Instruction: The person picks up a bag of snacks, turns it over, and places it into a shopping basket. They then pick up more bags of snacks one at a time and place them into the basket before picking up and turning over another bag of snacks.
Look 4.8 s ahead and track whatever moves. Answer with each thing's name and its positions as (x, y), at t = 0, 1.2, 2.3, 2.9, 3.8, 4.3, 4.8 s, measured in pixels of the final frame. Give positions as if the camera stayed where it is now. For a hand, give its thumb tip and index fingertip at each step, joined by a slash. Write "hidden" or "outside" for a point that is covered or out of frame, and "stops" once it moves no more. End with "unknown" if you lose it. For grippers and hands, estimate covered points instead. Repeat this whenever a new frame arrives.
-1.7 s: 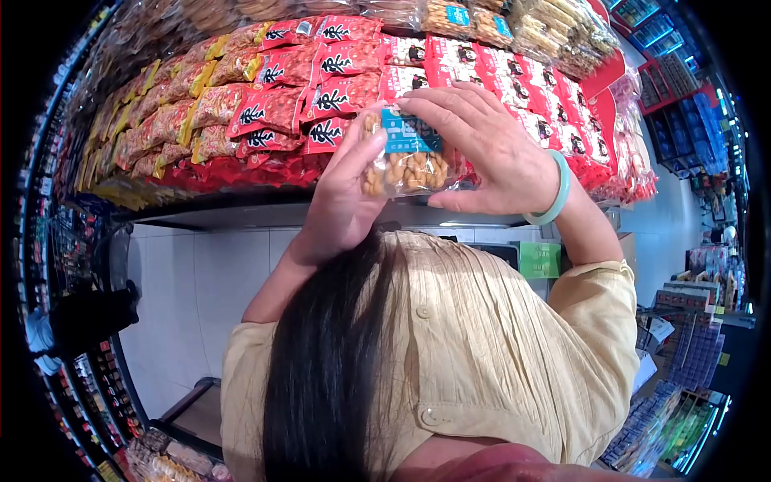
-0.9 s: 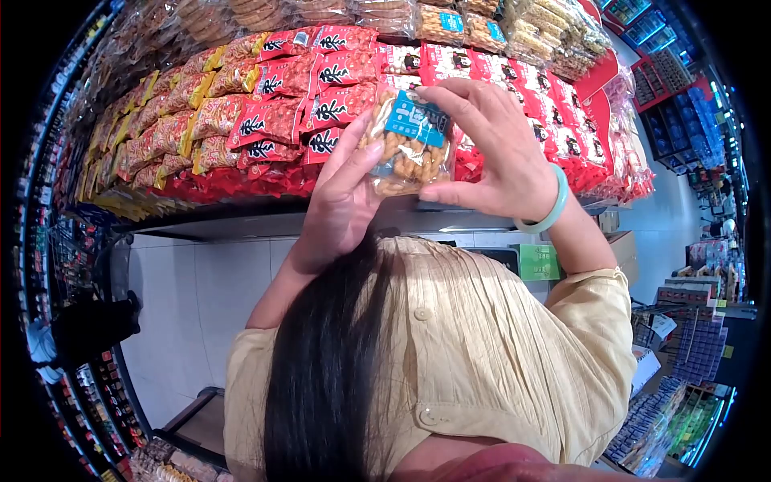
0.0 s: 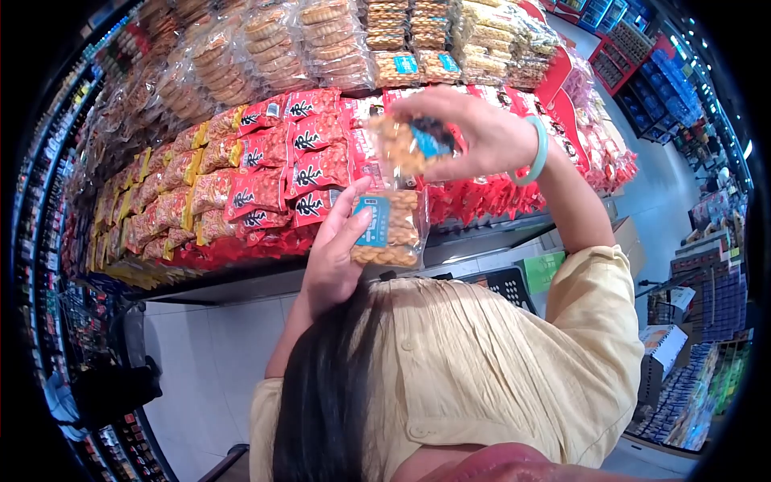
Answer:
clear bag of twisted dough snacks with blue label: (412, 145) (427, 56) (431, 58) (441, 61) stops
clear bag of twisted dough snacks with blue label: (388, 228) (370, 232) (375, 238) (376, 235) (388, 231) (390, 244) (421, 231)
left hand: (365, 210)/(372, 182) (347, 215)/(352, 185) (353, 222)/(361, 193) (352, 219)/(359, 187) (368, 214)/(375, 185) (376, 216)/(370, 175) (434, 204)/(418, 99)
right hand: (431, 172)/(398, 108) (434, 74)/(435, 48) (444, 63)/(427, 50) (430, 69)/(433, 58) (450, 94)/(435, 60) (449, 101)/(435, 64) (438, 149)/(412, 118)

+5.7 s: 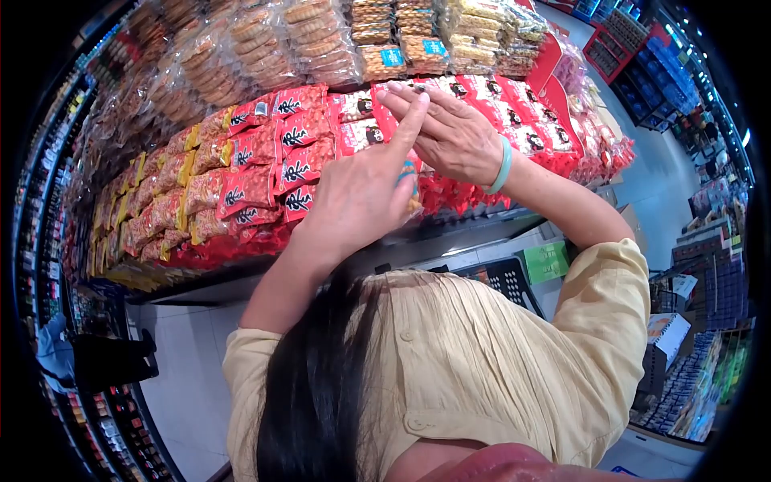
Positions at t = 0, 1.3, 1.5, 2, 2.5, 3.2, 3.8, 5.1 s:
clear bag of twisted dough snacks with blue label: (407, 193) (412, 199) (413, 201) (416, 201) (417, 202) (415, 202) (407, 228) (401, 255)
left hand: (411, 179)/(419, 96) (412, 180)/(422, 106) (414, 183)/(424, 110) (418, 188)/(421, 109) (419, 191)/(422, 111) (416, 193)/(419, 113) (393, 194)/(414, 195) (420, 218)/(432, 217)
right hand: (421, 143)/(393, 105) (416, 148)/(383, 108) (417, 149)/(385, 109) (421, 149)/(404, 117) (422, 154)/(402, 122) (415, 162)/(396, 129) (457, 219)/(448, 197) unknown

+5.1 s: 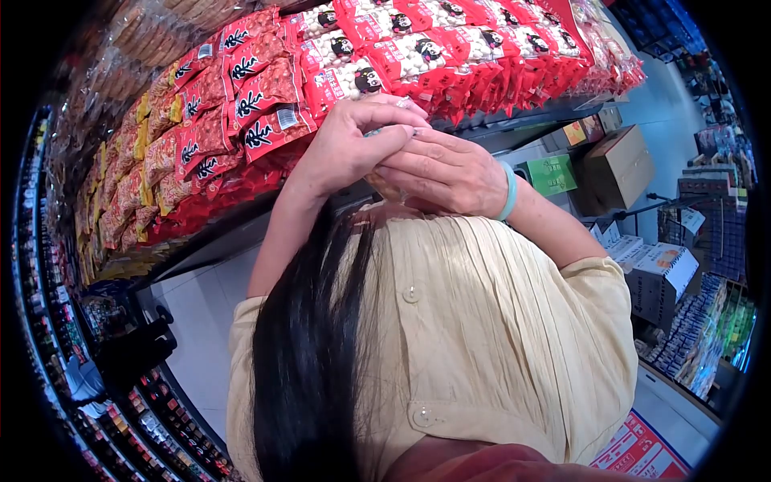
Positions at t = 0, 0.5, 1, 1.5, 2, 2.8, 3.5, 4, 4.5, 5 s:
clear bag of twisted dough snacks with blue label: (385, 178) (386, 176) (381, 174) (379, 169) (378, 171) (380, 171) (380, 174) (384, 176) (397, 130) (395, 132)
left hand: (403, 130)/(419, 127) (405, 129)/(421, 126) (394, 128)/(417, 119) (396, 129)/(413, 119) (381, 121)/(412, 116) (384, 123)/(416, 116) (385, 124)/(416, 119) (389, 126)/(418, 122) (397, 124)/(389, 64) (387, 125)/(377, 68)

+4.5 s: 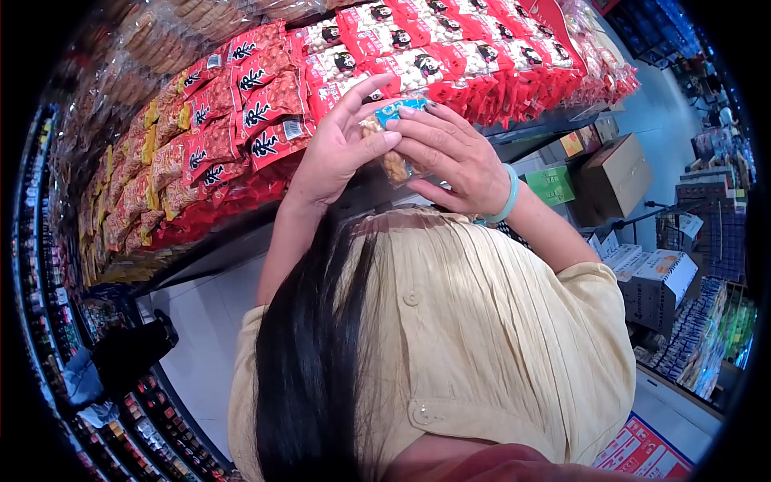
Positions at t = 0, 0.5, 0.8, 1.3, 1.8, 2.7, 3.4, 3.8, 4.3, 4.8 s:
clear bag of twisted dough snacks with blue label: (398, 141) (396, 142) (392, 128) (372, 36) outside stops
left hand: (397, 135)/(390, 79) (387, 136)/(379, 82) (378, 129)/(370, 86) (346, 110)/(322, 67) (348, 172)/(360, 147) (348, 164)/(357, 144) (354, 171)/(363, 152) (355, 172)/(365, 154) (359, 174)/(370, 158) (332, 155)/(339, 118)
right hand: (418, 182)/(395, 141) (408, 185)/(393, 91) (402, 169)/(389, 81) (394, 66)/(365, 3) outside outside outside outside outside outside

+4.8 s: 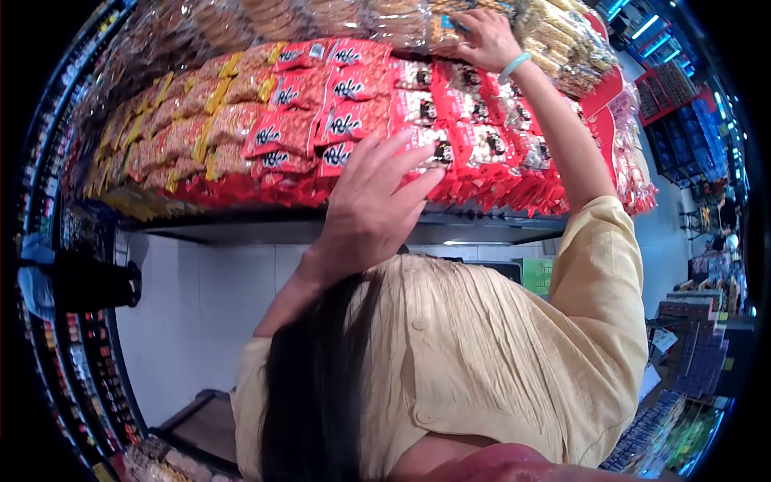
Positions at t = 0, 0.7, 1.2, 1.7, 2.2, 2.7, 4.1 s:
clear bag of twisted dough snacks with blue label: (448, 31) (456, 34) (422, 93) (428, 161) (454, 123) (453, 36) (453, 37)
left hand: (415, 200)/(438, 173) (418, 197)/(430, 164) (429, 113)/(433, 91) (413, 128)/(430, 107) (427, 130)/(429, 99) (419, 218)/(431, 197) (458, 39)/(460, 22)
right hand: (462, 43)/(454, 14) (474, 43)/(471, 13) (451, 118)/(445, 64) (455, 212)/(433, 127) (478, 143)/(463, 82) (459, 48)/(461, 12) (483, 55)/(488, 29)

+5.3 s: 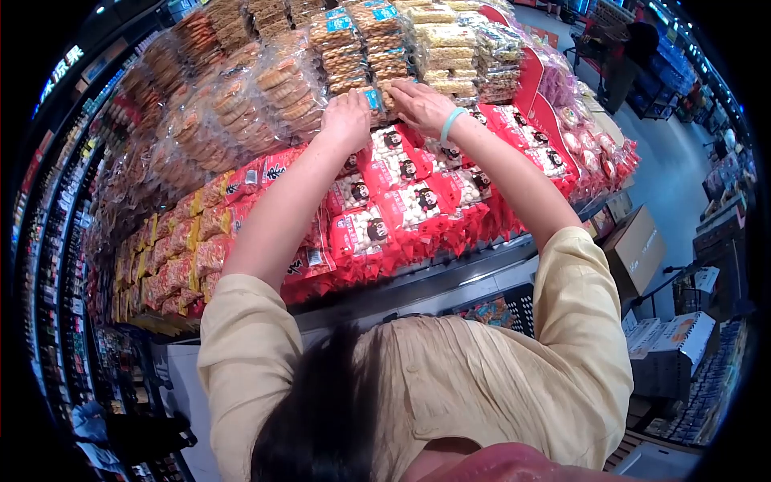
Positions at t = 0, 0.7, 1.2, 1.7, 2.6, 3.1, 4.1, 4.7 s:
left hand: (361, 116)/(356, 98) (401, 322)/(412, 307) (419, 337)/(422, 336) (436, 346)/(431, 347) (474, 365)/(469, 361) (462, 368)/(456, 369) (453, 375)/(450, 376) (458, 378)/(456, 379)
right hand: (401, 111)/(391, 87) (464, 239)/(470, 268) (423, 326)/(421, 328) (446, 347)/(444, 342) (517, 353)/(520, 352) (508, 343)/(506, 341) (508, 342)/(507, 337) (502, 353)/(503, 345)

